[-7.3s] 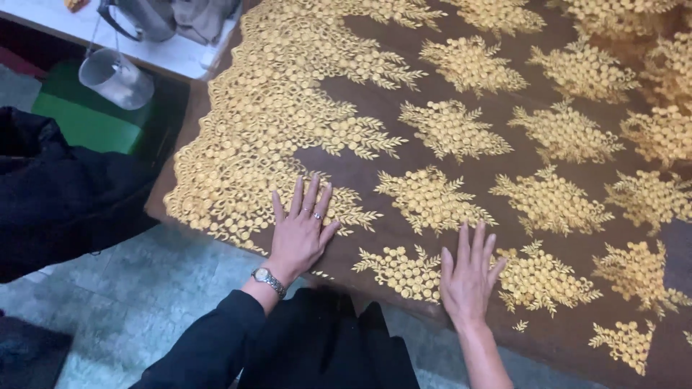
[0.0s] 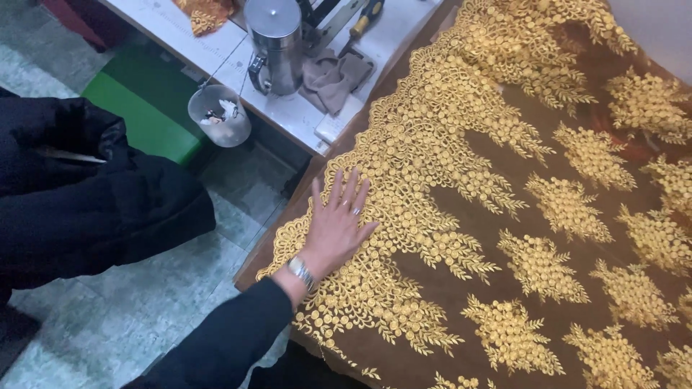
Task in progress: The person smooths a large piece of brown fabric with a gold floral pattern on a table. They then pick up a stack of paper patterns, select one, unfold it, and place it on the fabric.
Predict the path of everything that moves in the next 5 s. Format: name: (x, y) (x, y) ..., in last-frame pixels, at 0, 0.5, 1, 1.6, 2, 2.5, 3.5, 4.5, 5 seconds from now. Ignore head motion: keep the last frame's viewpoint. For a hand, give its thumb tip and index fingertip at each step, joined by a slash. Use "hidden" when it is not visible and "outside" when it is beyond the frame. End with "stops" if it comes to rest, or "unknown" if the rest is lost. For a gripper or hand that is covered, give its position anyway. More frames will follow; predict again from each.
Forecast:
brown fabric with gold floral embroidery: (508, 216) (518, 217) (510, 228) (529, 253) (527, 255) (540, 258) (543, 262) (580, 302) (575, 297)
left hand: (381, 222)/(369, 183) (393, 183)/(375, 148) (354, 252)/(339, 208) (435, 304)/(445, 266) (423, 307)/(427, 264) (382, 286)/(371, 238) (378, 277)/(360, 227) outside/(562, 384) outside

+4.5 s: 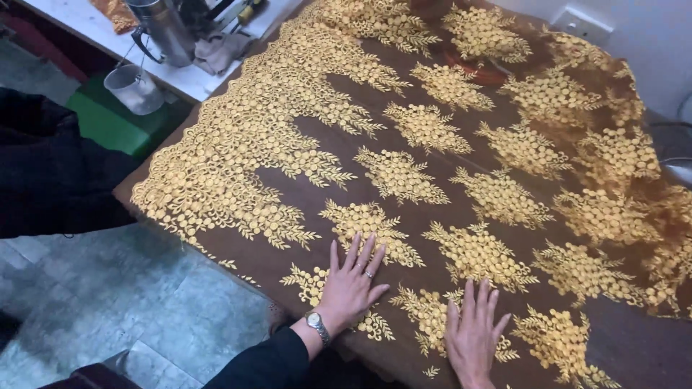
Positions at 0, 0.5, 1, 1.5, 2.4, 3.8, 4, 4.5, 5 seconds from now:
brown fabric with gold floral embroidery: (405, 178) (403, 176) (412, 179) (419, 173) (398, 138) (407, 135) (413, 138) (423, 138) (430, 135)
left hand: (390, 286)/(386, 245) (374, 310)/(361, 267) (376, 300)/(370, 257) (386, 290)/(384, 247) (326, 131)/(326, 109) (366, 130)/(373, 108) (374, 127)/(378, 105) (398, 130)/(404, 110) (404, 131)/(409, 109)
right hand: (451, 303)/(472, 279) (468, 336)/(485, 310) (504, 358)/(525, 336) (511, 284)/(530, 264) (395, 156)/(407, 137) (403, 151)/(417, 133) (422, 154)/(435, 139) (477, 167)/(487, 155) (490, 166)/(501, 152)

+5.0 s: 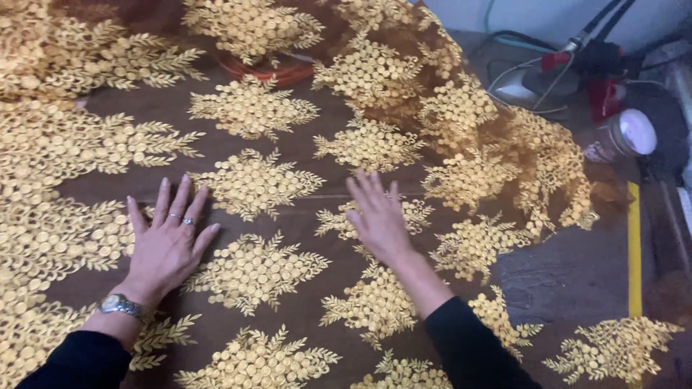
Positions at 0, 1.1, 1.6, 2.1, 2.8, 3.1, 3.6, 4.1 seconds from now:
brown fabric with gold floral embroidery: (254, 211) (326, 194) (368, 199) (403, 205) (409, 211) (380, 208) (285, 227) (233, 244)
left hand: (218, 226)/(207, 189) (437, 234)/(450, 210) (464, 207)/(471, 185) (471, 231)/(482, 206) (478, 237)/(486, 209) (477, 234)/(488, 205) (283, 251)/(279, 211) (37, 285)/(4, 246)
right hand: (343, 210)/(346, 180) (467, 253)/(481, 231) (452, 262)/(472, 239) (459, 272)/(473, 248) (491, 340)/(513, 316) (500, 337)/(524, 315) (434, 234)/(449, 206) (436, 223)/(452, 198)

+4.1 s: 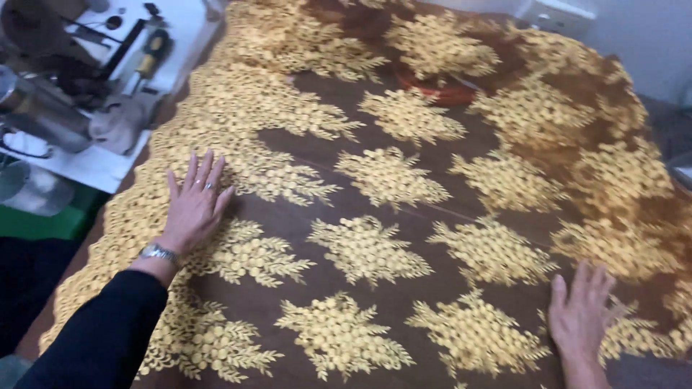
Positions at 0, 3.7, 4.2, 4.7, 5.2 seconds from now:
brown fabric with gold floral embroidery: (362, 216) (314, 223) (332, 228) (356, 235) (425, 225)
left hand: (232, 189)/(223, 156) (140, 315)/(114, 282) (169, 339)/(149, 295) (215, 313)/(207, 274) (303, 312)/(299, 279)

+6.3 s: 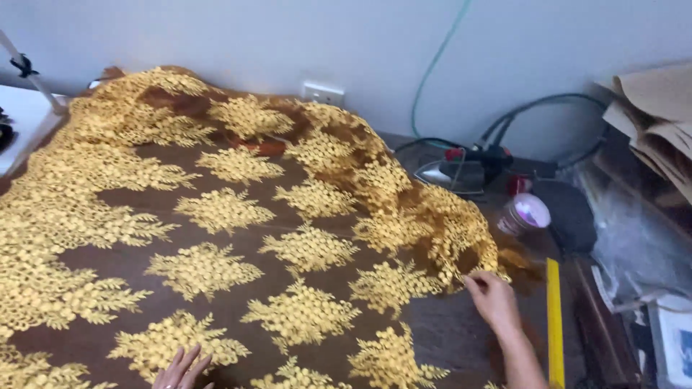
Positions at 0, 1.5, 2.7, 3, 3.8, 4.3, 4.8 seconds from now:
brown fabric with gold floral embroidery: (222, 243) (362, 239) stops
stack of brown paper patterns: (654, 130) (654, 130) (654, 130) (654, 130) (654, 130) outside outside
left hand: (216, 385)/(211, 352) (396, 325)/(407, 309) (483, 306)/(488, 290) (574, 328)/(583, 307) outside outside outside
right hand: (466, 280)/(468, 278) outside outside outside outside outside outside

